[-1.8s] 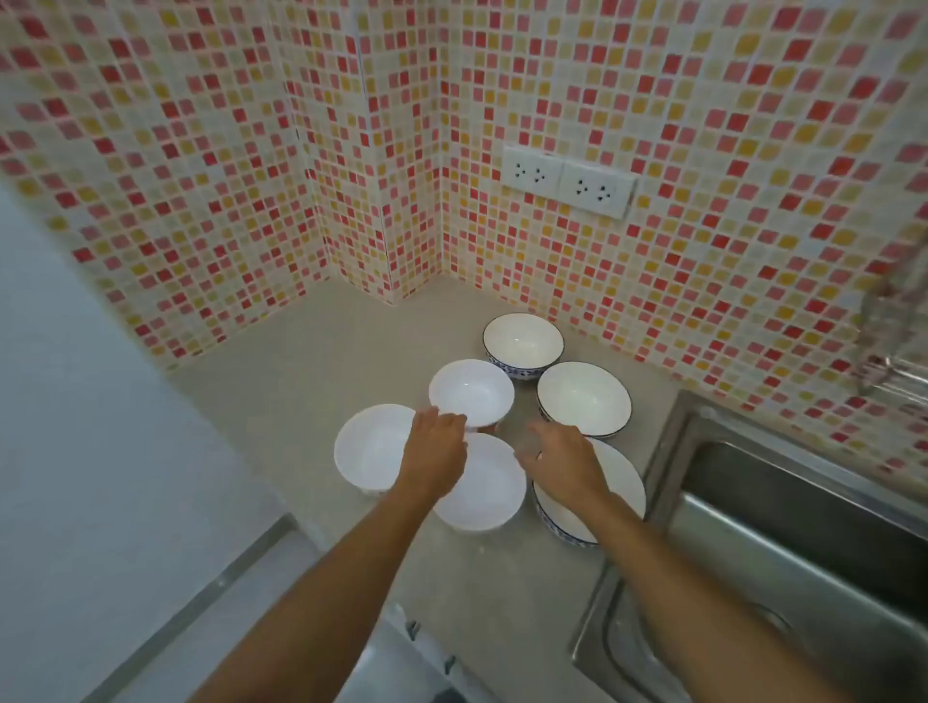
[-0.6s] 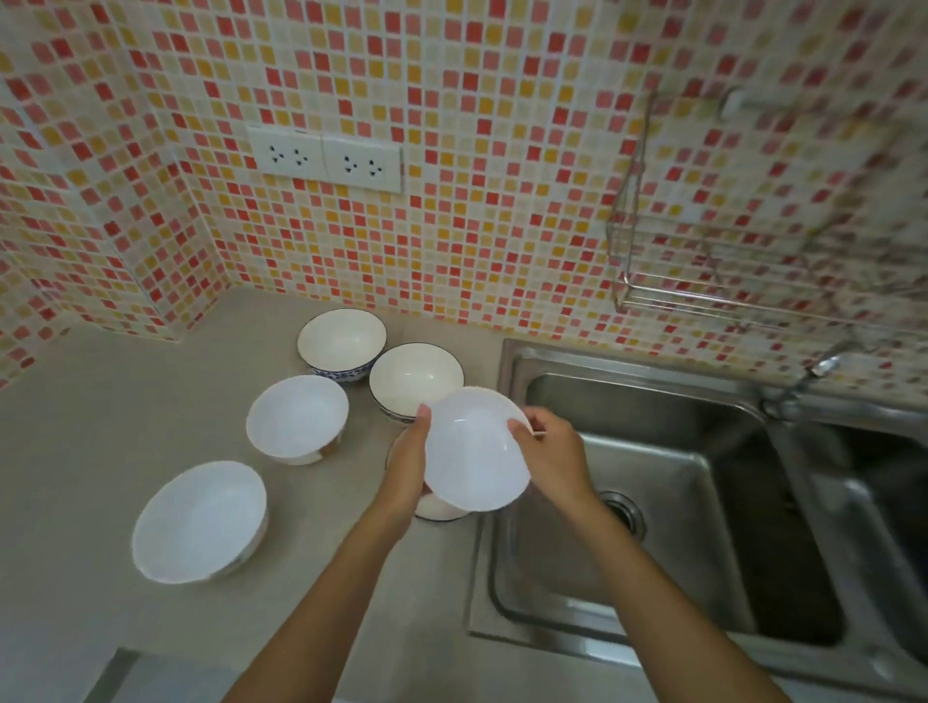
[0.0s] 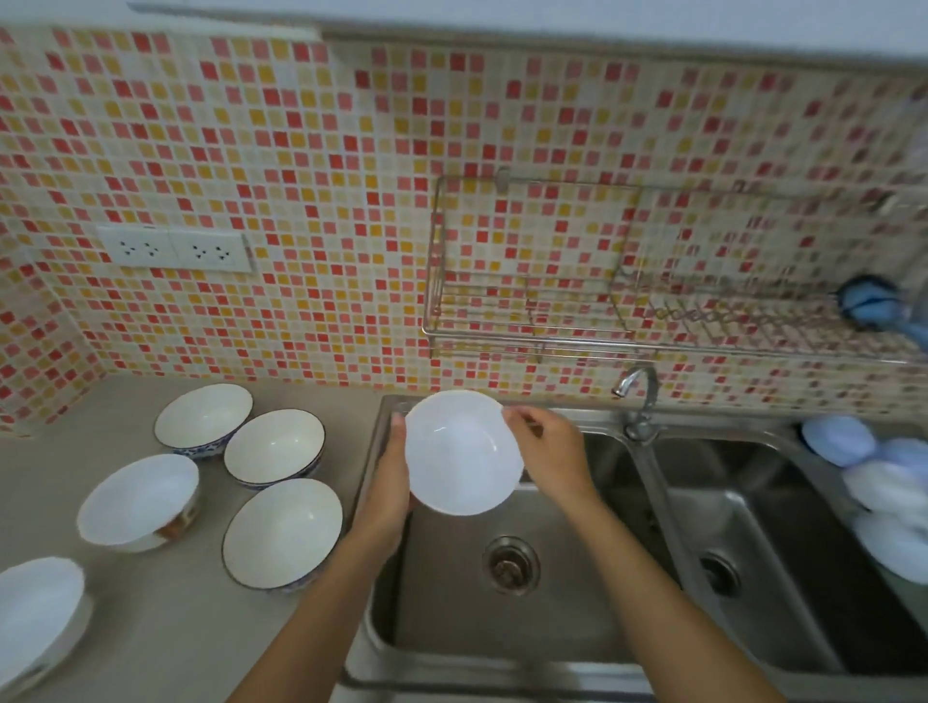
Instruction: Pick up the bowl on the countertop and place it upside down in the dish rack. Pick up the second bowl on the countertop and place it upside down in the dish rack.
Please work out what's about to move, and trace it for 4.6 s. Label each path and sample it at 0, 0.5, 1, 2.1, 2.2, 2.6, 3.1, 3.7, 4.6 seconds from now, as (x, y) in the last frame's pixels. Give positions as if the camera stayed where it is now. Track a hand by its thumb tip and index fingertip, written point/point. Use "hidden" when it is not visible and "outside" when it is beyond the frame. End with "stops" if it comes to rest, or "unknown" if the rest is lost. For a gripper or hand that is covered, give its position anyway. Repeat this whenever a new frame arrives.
white bowl with cartoon print: (463, 452) (530, 330) (589, 277) (556, 302) (567, 302) (579, 302) stops
white bowl with cartoon print: (35, 623) (35, 623) (35, 623) (35, 623) (35, 623) (35, 623) (35, 623) (35, 623) (68, 596)
left hand: (407, 413)/(432, 434) (489, 284)/(489, 283) (611, 298)/(598, 243) (572, 314)/(561, 293) (582, 317)/(571, 296) (583, 323)/(592, 291) (578, 338)/(568, 299) (243, 495)/(211, 471) outside
right hand: (508, 410)/(501, 414) (618, 340)/(620, 325) (621, 344)/(624, 328) (611, 352)/(617, 331) (612, 351)/(620, 330) (623, 343)/(620, 329) (615, 350)/(620, 332) (308, 492)/(311, 447) (78, 606)/(94, 561)

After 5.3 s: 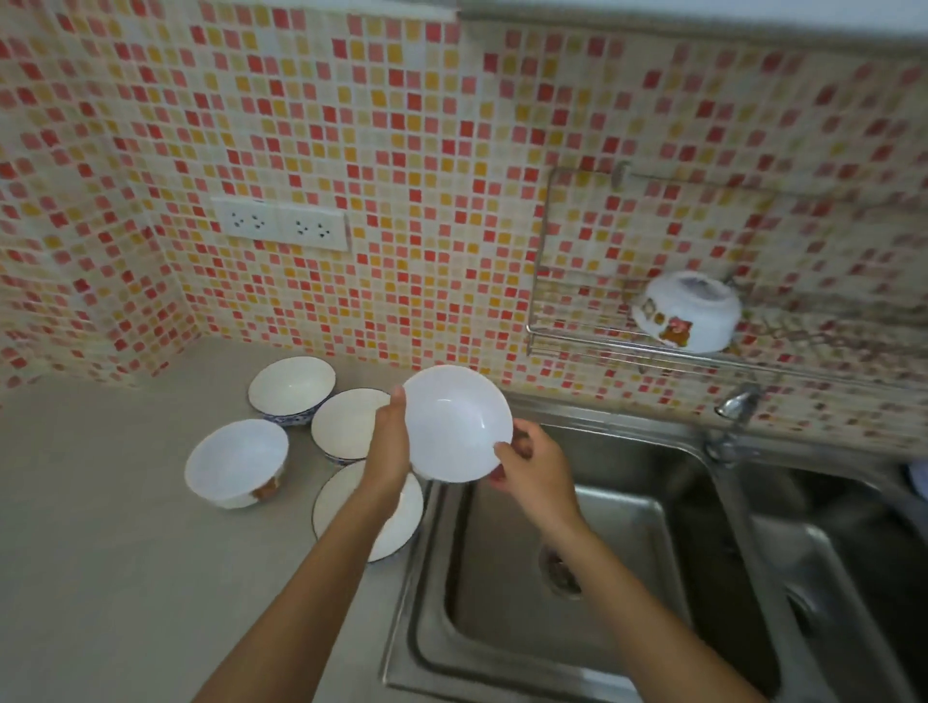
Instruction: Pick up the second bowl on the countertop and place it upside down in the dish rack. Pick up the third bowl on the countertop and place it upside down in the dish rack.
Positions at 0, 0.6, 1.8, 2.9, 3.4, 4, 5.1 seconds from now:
white bowl with cartoon print: (455, 423) (624, 289) (597, 300) (573, 294) stops
white bowl with cartoon print: (238, 462) (238, 462) (238, 462) (238, 462) (238, 462) (238, 462) (245, 431)
left hand: (406, 386)/(422, 394) (594, 242)/(570, 226) (629, 324)/(629, 276) (624, 315)/(599, 275) (629, 323)/(600, 282) (391, 420)/(366, 382) (198, 431)/(193, 429)
right hand: (496, 445)/(502, 419) (690, 348)/(691, 327) (690, 342)/(692, 328) (690, 345)/(697, 330) (692, 345)/(691, 333) (425, 454)/(444, 409) (277, 450)/(295, 423)

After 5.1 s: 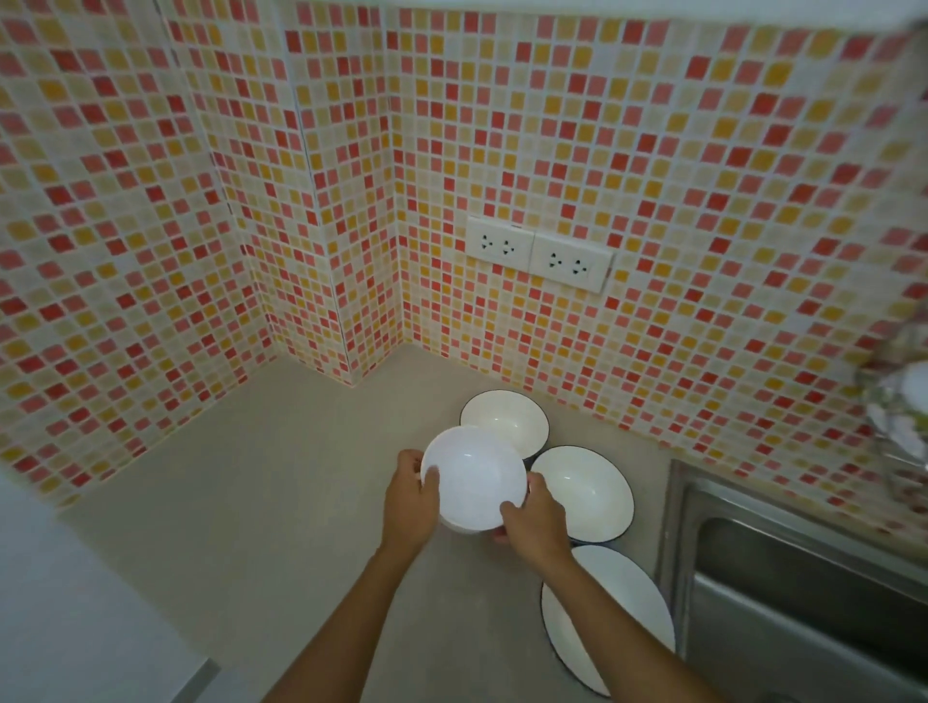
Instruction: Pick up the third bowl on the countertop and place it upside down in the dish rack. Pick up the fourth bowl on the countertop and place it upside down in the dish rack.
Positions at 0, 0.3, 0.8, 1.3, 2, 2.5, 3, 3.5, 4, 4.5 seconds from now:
white bowl with cartoon print: (473, 477) (580, 472) (860, 551) outside outside outside outside outside stops
left hand: (433, 469)/(427, 463) (546, 441)/(527, 438) (840, 505)/(824, 500) outside outside outside outside outside (885, 589)/(859, 515) (543, 599)/(519, 594)
right hand: (503, 508)/(518, 477) (618, 509)/(632, 475) outside outside outside outside outside outside outside (652, 642)/(657, 579)

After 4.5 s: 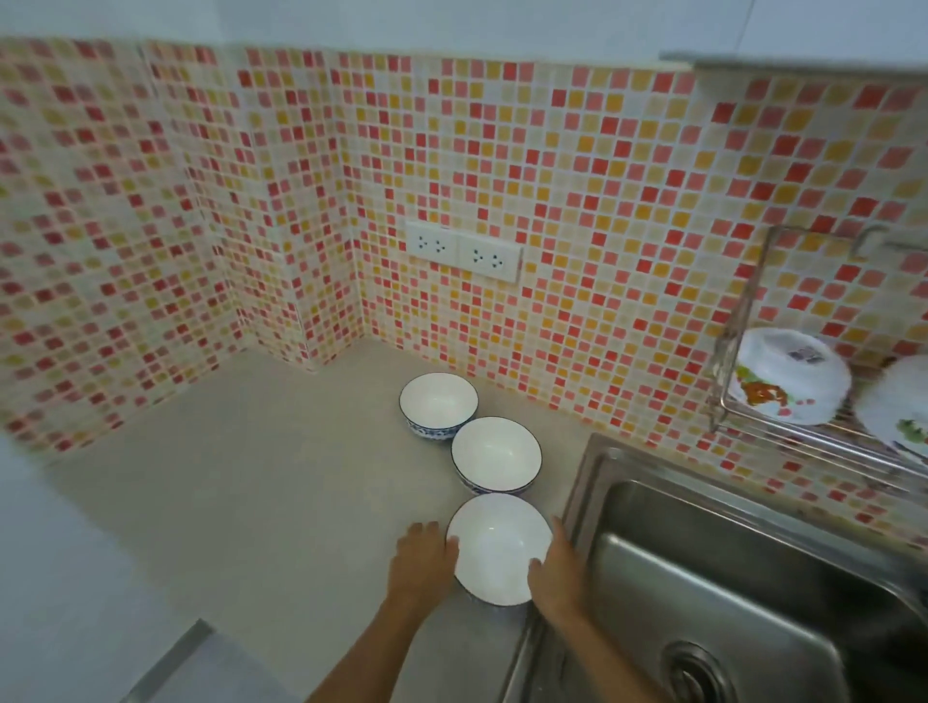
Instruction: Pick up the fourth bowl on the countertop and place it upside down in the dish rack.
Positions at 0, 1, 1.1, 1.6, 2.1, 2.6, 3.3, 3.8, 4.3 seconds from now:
blue-patterned ceramic bowl: (499, 548) (654, 477) (698, 470) (875, 413) outside (885, 316) (813, 373) (807, 385) (804, 382)
left hand: (451, 535)/(435, 536) (598, 438)/(597, 427) (631, 414)/(639, 402) (831, 335)/(812, 335) outside outside/(902, 280) (857, 443)/(881, 370) (888, 406)/(860, 357) (850, 418)/(820, 383)
right hand: (539, 567)/(551, 520) (743, 459)/(711, 461) (866, 437)/(802, 450) outside outside outside outside outside outside

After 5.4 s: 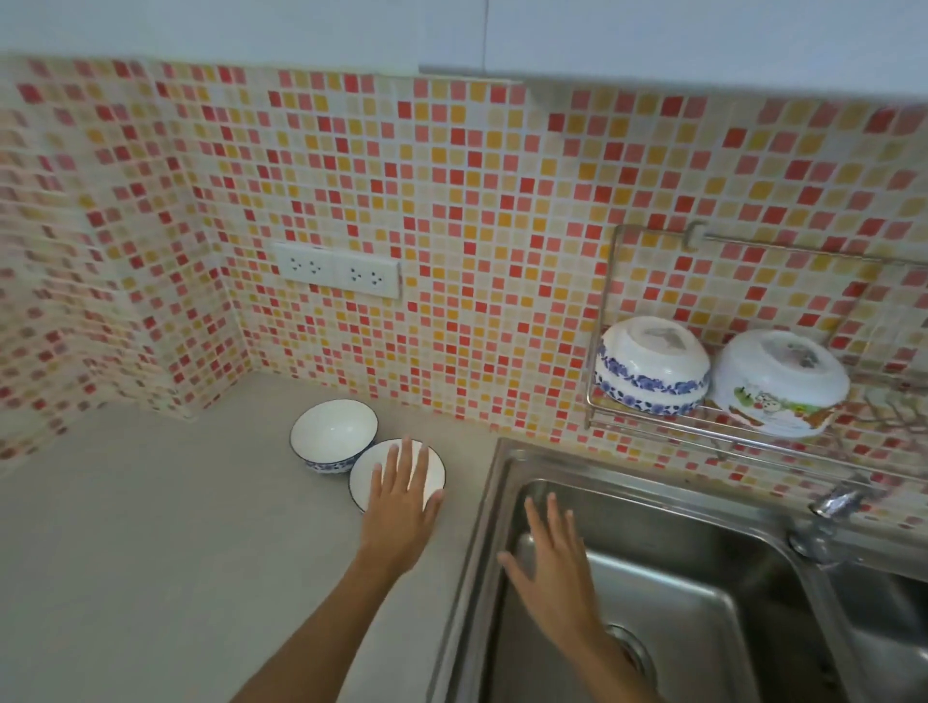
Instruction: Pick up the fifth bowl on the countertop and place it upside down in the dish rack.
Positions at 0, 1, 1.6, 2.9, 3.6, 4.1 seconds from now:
blue-patterned ceramic bowl: (397, 477) (414, 487) (523, 419) (805, 294) (817, 362) (818, 367)
left hand: (439, 480)/(420, 451) (381, 506)/(377, 492) (476, 409)/(472, 396) (826, 257)/(791, 218) (848, 387)/(851, 344) (848, 400)/(849, 349)
right hand: (501, 544)/(533, 494) (443, 516)/(455, 499) (633, 414)/(642, 391) (836, 460)/(823, 433) (847, 458)/(835, 430) (837, 459)/(836, 433)

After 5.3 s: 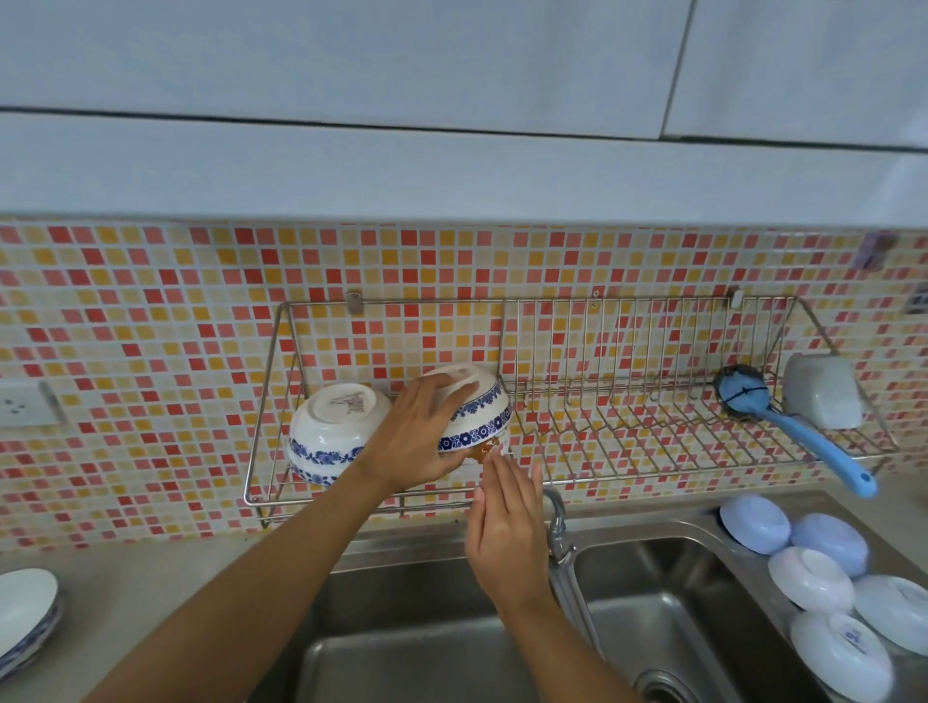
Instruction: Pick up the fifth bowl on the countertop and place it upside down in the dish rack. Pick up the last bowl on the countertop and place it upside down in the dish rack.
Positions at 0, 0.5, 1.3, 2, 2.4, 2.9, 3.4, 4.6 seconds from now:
blue-patterned ceramic bowl: (25, 618) (25, 618) (25, 618) (25, 618) (25, 618) (25, 618) (33, 626) (238, 544)
left hand: (471, 453)/(468, 385) (473, 475)/(477, 395) (452, 428)/(450, 389) (444, 455)/(436, 408) (270, 547)/(265, 483) outside outside (63, 545)/(129, 515)
right hand: (484, 488)/(489, 463) (485, 488)/(488, 462) (471, 490)/(495, 458) (454, 522)/(493, 461) (302, 660)/(319, 590) (32, 675)/(81, 610) outside/(53, 616) (370, 499)/(385, 465)

